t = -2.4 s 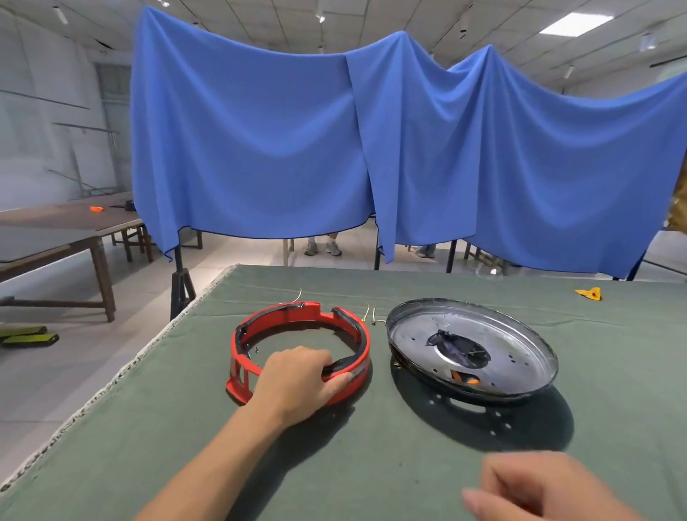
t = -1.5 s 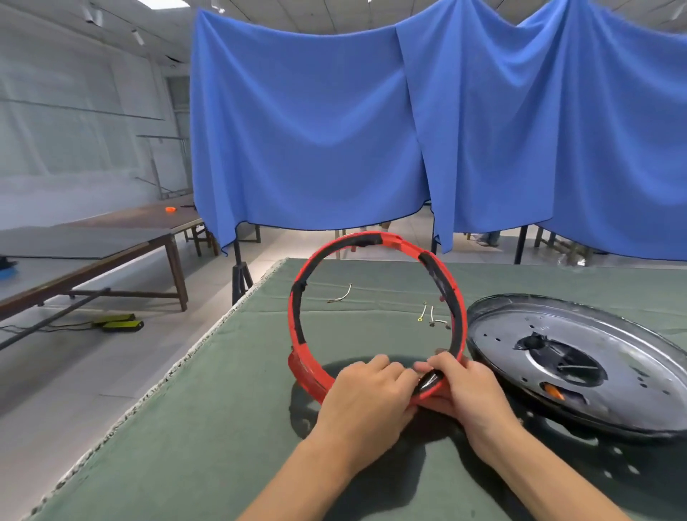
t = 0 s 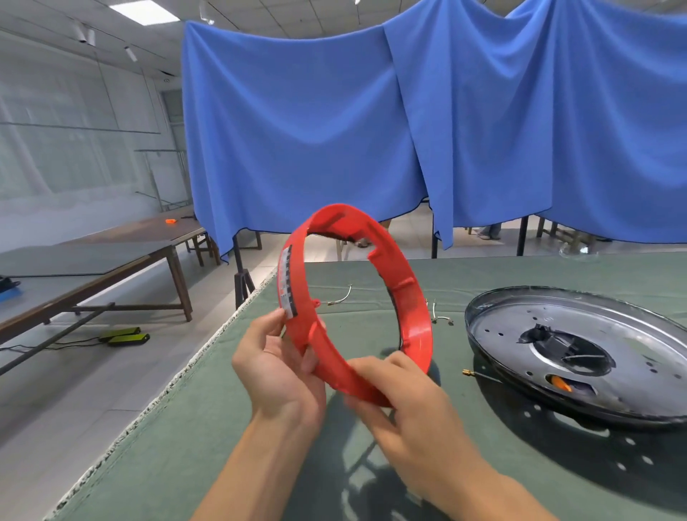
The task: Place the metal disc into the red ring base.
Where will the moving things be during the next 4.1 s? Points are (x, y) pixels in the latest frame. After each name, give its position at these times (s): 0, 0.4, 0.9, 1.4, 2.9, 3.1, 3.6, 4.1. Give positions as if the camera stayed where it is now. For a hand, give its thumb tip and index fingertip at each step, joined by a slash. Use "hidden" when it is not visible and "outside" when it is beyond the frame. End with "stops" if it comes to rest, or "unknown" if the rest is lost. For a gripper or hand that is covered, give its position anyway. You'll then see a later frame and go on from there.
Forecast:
red plastic ring base: (356, 304) (373, 296) (368, 324) (377, 355) (382, 391) (382, 391) (382, 391) (380, 354)
perforated metal disc: (582, 352) (582, 352) (582, 352) (582, 352) (355, 276) (355, 278) (382, 308) (439, 274)
left hand: (289, 308)/(317, 309) (294, 320)/(333, 330) (295, 349)/(298, 348) (419, 395)/(416, 372) (310, 336)/(305, 326) (308, 335)/(303, 325) (312, 317)/(329, 324) (312, 346)/(298, 372)
right hand: (342, 397)/(329, 373) (404, 366)/(392, 356) (416, 389)/(391, 366) (464, 376)/(452, 360) (401, 346)/(399, 332) (446, 324)/(464, 290) (470, 335)/(497, 294) (511, 319)/(496, 309)

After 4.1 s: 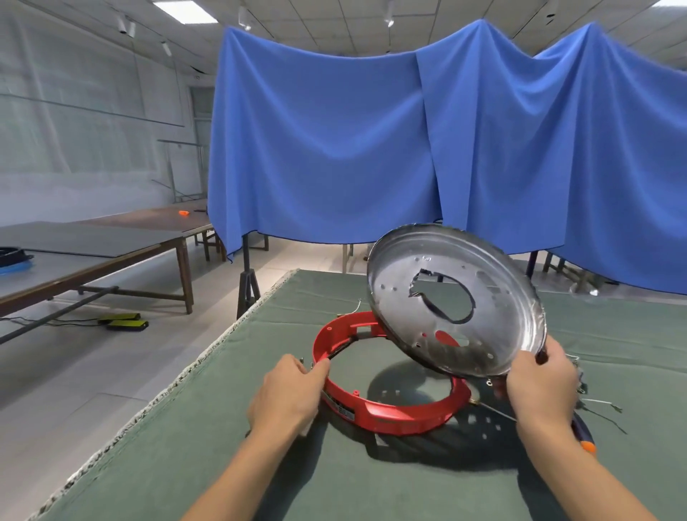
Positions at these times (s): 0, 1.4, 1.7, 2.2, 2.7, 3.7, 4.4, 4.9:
red plastic ring base: (391, 374) (392, 419) (388, 439) (388, 439) (388, 439) (388, 439) (397, 381) (392, 354)
perforated metal disc: (454, 301) (425, 317) (409, 321) (409, 380) (413, 389) (413, 419) (409, 372) (393, 359)
left hand: (323, 357)/(307, 381) (321, 352)/(342, 337) (330, 345)/(338, 339) (314, 319)/(311, 346) (309, 327)/(300, 359) (306, 365)/(300, 384) (314, 317)/(322, 317) (295, 308)/(303, 299)
right hand: (523, 355)/(508, 343) (503, 341)/(513, 317) (483, 344)/(496, 325) (472, 329)/(479, 336) (470, 341)/(479, 363) (474, 371)/(487, 383) (481, 322)/(492, 356) (480, 312)/(470, 325)

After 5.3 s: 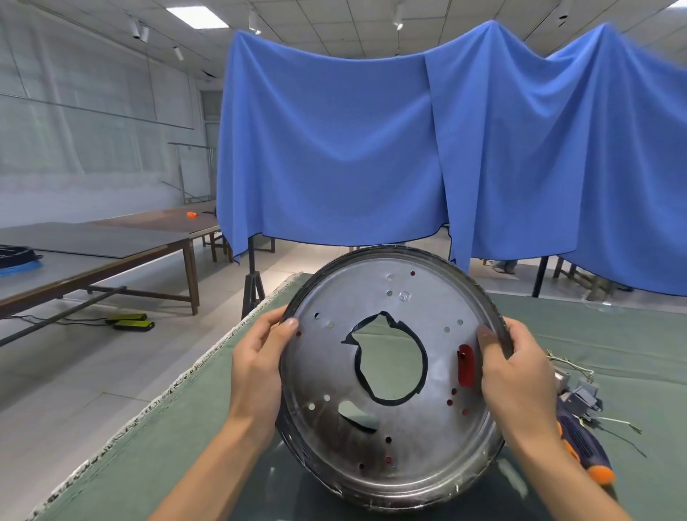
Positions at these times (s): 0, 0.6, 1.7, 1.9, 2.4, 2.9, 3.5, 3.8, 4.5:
red plastic ring base: (391, 370) (388, 370) (386, 372) (385, 375) (386, 368) (364, 358) (376, 363) (382, 358) (385, 361)
perforated metal disc: (393, 372) (389, 372) (392, 373) (392, 375) (392, 384) (441, 357) (412, 361) (403, 357) (390, 365)
left hand: (296, 315)/(301, 310) (292, 315)/(300, 319) (294, 315)/(312, 333) (291, 314)/(309, 329) (292, 333)/(305, 341) (290, 324)/(304, 310) (286, 322)/(303, 298) (287, 327)/(304, 304) (277, 325)/(300, 304)
right hand: (482, 321)/(475, 320) (480, 324)/(470, 317) (483, 319)/(474, 315) (481, 321)/(473, 313) (476, 324)/(475, 307) (522, 326)/(517, 350) (501, 324)/(497, 354) (495, 324)/(486, 354) (487, 336)/(479, 351)

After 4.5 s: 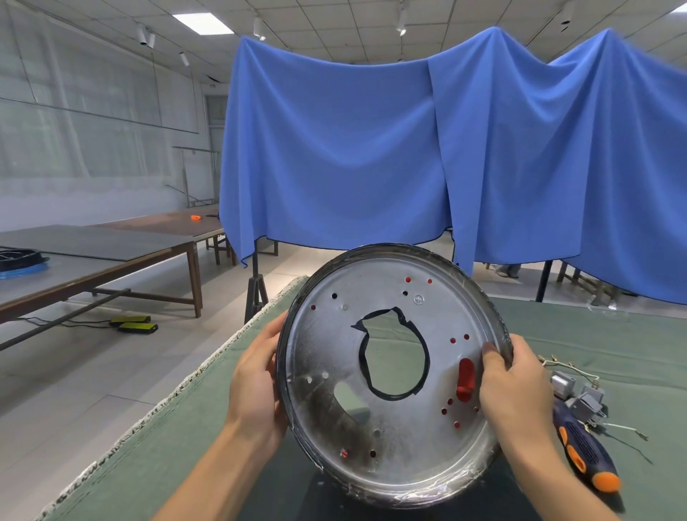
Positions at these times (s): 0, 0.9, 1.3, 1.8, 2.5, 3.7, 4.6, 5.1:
red plastic ring base: (391, 365) (389, 370) (389, 371) (389, 371) (386, 376) stops
perforated metal disc: (395, 370) (393, 374) (391, 376) (391, 376) (387, 380) (388, 384) stops
left hand: (283, 329)/(305, 308) (294, 326)/(297, 301) (292, 331)/(294, 303) (287, 335)/(292, 303) (282, 344)/(293, 311) (289, 332)/(286, 304) (288, 355)/(298, 315) (286, 355)/(303, 313)
right hand: (492, 341)/(483, 355) (483, 341)/(491, 341) (485, 348)/(490, 348) (490, 331)/(492, 349) (481, 332)/(474, 321) (483, 340)/(490, 351) (485, 319)/(493, 344) (486, 316)/(493, 344)

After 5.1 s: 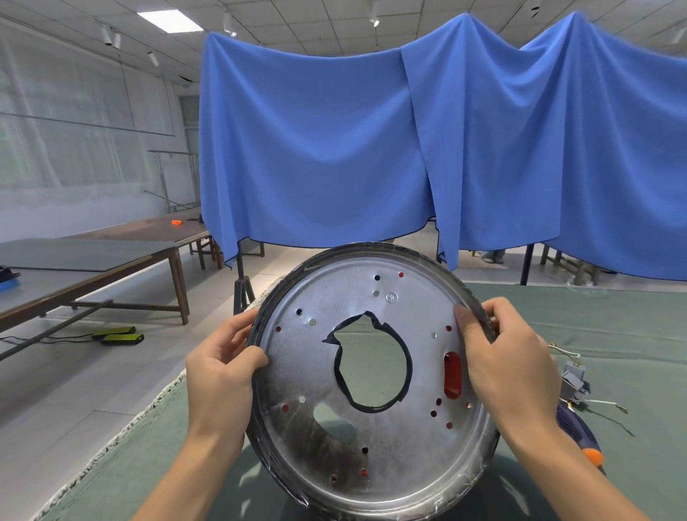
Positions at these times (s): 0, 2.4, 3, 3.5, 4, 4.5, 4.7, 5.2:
red plastic ring base: (371, 373) (331, 337) (340, 375) (339, 379) (346, 377) stops
perforated metal disc: (374, 377) (332, 373) (348, 391) (345, 397) (352, 392) stops
left hand: (263, 357)/(277, 312) (218, 358)/(218, 361) (232, 342)/(279, 333) (249, 314)/(260, 354) (241, 328)/(264, 347) (249, 338)/(272, 347) (248, 334)/(269, 346) (240, 348)/(270, 345)
right hand: (464, 303)/(473, 330) (410, 304)/(439, 314) (407, 304)/(443, 306) (395, 301)/(438, 304) (413, 287)/(443, 306) stops

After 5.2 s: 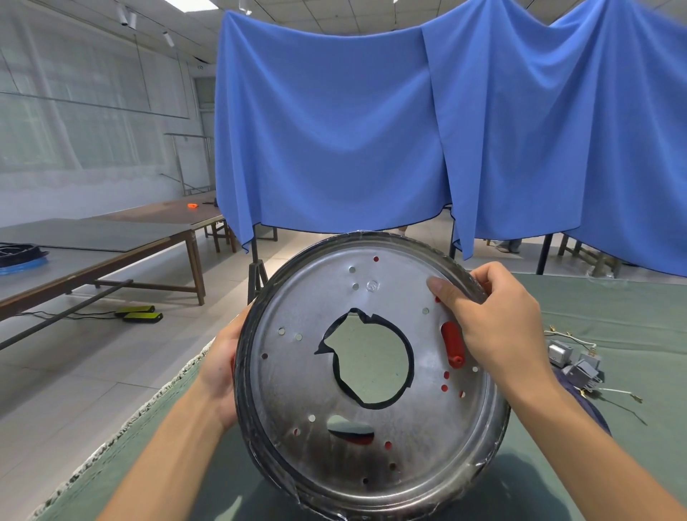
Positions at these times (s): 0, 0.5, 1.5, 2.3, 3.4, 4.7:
red plastic ring base: (365, 358) (363, 358) (361, 367) (365, 363) (361, 381) (362, 386)
perforated metal disc: (371, 372) (370, 372) (368, 382) (373, 374) (389, 386) (386, 393)
left hand: (266, 324)/(292, 323) (272, 309)/(288, 328) (292, 294)/(334, 315) (266, 318)/(288, 325) (285, 315)/(309, 330) (274, 316)/(296, 343)
right hand: (432, 274)/(459, 293) (430, 272)/(459, 291) (422, 277)/(461, 297) (431, 274)/(464, 295) (428, 290)/(452, 314) (428, 290)/(461, 315)

